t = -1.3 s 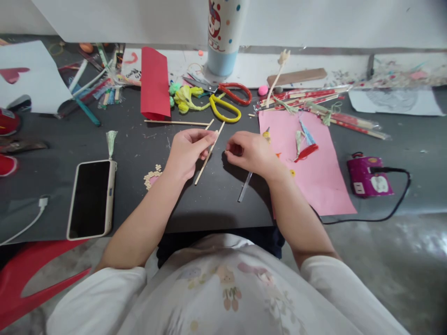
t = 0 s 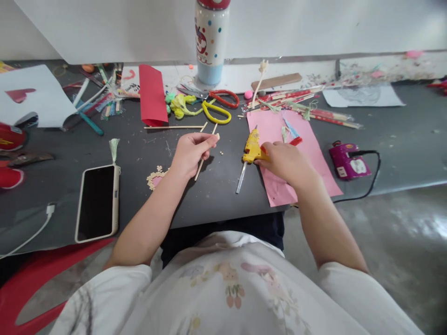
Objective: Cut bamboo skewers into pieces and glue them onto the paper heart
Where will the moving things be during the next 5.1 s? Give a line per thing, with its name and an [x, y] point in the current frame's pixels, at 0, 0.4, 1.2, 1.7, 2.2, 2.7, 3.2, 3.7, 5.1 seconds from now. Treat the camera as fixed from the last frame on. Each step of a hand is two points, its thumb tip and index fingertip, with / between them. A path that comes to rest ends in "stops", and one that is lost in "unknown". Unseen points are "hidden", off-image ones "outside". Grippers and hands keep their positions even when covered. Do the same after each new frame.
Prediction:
yellow hot glue gun: [254, 149] [264, 143] [260, 142] stops
right hand: [257, 161]/[265, 153] [266, 154]/[260, 151] [263, 149]/[252, 157] stops

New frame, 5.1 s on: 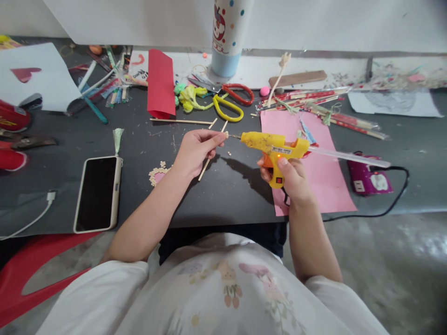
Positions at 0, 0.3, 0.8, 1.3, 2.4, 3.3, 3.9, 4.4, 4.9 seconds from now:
yellow hot glue gun: [276, 149] [278, 151] [261, 154] [259, 151] stops
tiny cut bamboo piece: [229, 154] [229, 154] [229, 154] [227, 155] [230, 139] [230, 140] [233, 152] [233, 154] [233, 148]
right hand: [278, 158]/[262, 164] [271, 161]/[273, 157] [258, 163]/[258, 161] [234, 153]/[232, 155] [236, 142]/[234, 142] [235, 143]/[231, 144] [240, 154]/[237, 155] stops

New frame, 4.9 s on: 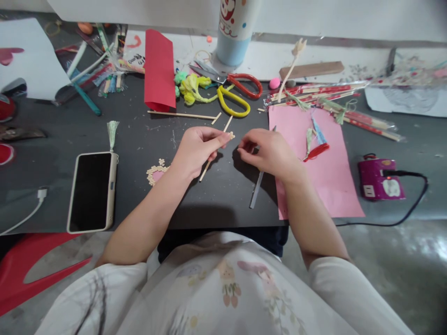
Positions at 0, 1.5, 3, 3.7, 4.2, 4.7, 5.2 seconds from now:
small flower-shaped cluster of bamboo pieces: [231, 135] [240, 136] [240, 146] [240, 146] [239, 147] [240, 154] [240, 153]
left hand: [236, 135]/[229, 139] [243, 134]/[237, 136] [247, 145]/[238, 149] [245, 145]/[237, 149] [246, 145]/[237, 150] [247, 154]/[239, 158] [247, 153]/[239, 156]
right hand: [243, 151]/[240, 152] [246, 142]/[246, 137] [248, 145]/[244, 148] [248, 149]/[245, 149] [247, 149]/[243, 149] [244, 153]/[240, 154] [244, 152]/[241, 153]

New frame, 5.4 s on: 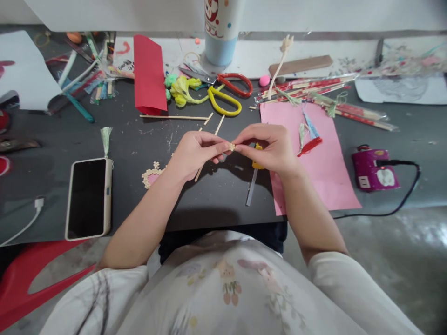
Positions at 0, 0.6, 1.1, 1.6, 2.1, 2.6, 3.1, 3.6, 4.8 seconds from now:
small flower-shaped cluster of bamboo pieces: [232, 147] [235, 137] [234, 138] [234, 141] [233, 139] [233, 139] stops
left hand: [235, 145]/[229, 147] [234, 143]/[233, 136] [231, 142]/[234, 137] [231, 143]/[234, 141] [231, 144]/[233, 140] [229, 144]/[232, 140] [229, 144]/[231, 141] [230, 143]/[234, 136] [229, 142]/[231, 136]
right hand: [235, 149]/[233, 146] [238, 143]/[237, 137] [236, 145]/[233, 136] [235, 145]/[233, 137] [235, 143]/[232, 136] [235, 143]/[232, 137] [234, 144]/[234, 138] [234, 143]/[233, 136] [236, 141]/[235, 134]

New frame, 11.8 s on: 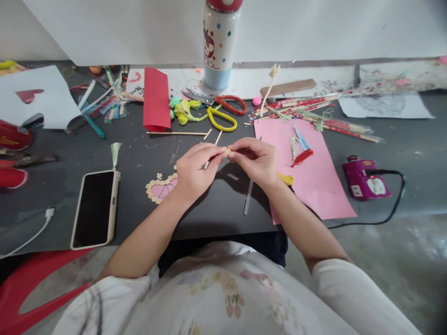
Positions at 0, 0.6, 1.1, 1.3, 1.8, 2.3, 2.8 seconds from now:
small flower-shaped cluster of bamboo pieces: [228, 152] [229, 154] [220, 158] [198, 169] [181, 184] [184, 185] [184, 188]
left hand: [224, 155]/[227, 151] [227, 156]/[228, 155] [215, 162]/[217, 161] [192, 171]/[196, 167] [179, 187]/[181, 181] [182, 190]/[183, 182] [184, 192]/[184, 186]
right hand: [228, 155]/[228, 150] [229, 159]/[229, 152] [219, 164]/[219, 157] [196, 179]/[197, 168] [182, 192]/[184, 181] [185, 193]/[185, 183] [184, 197]/[186, 186]

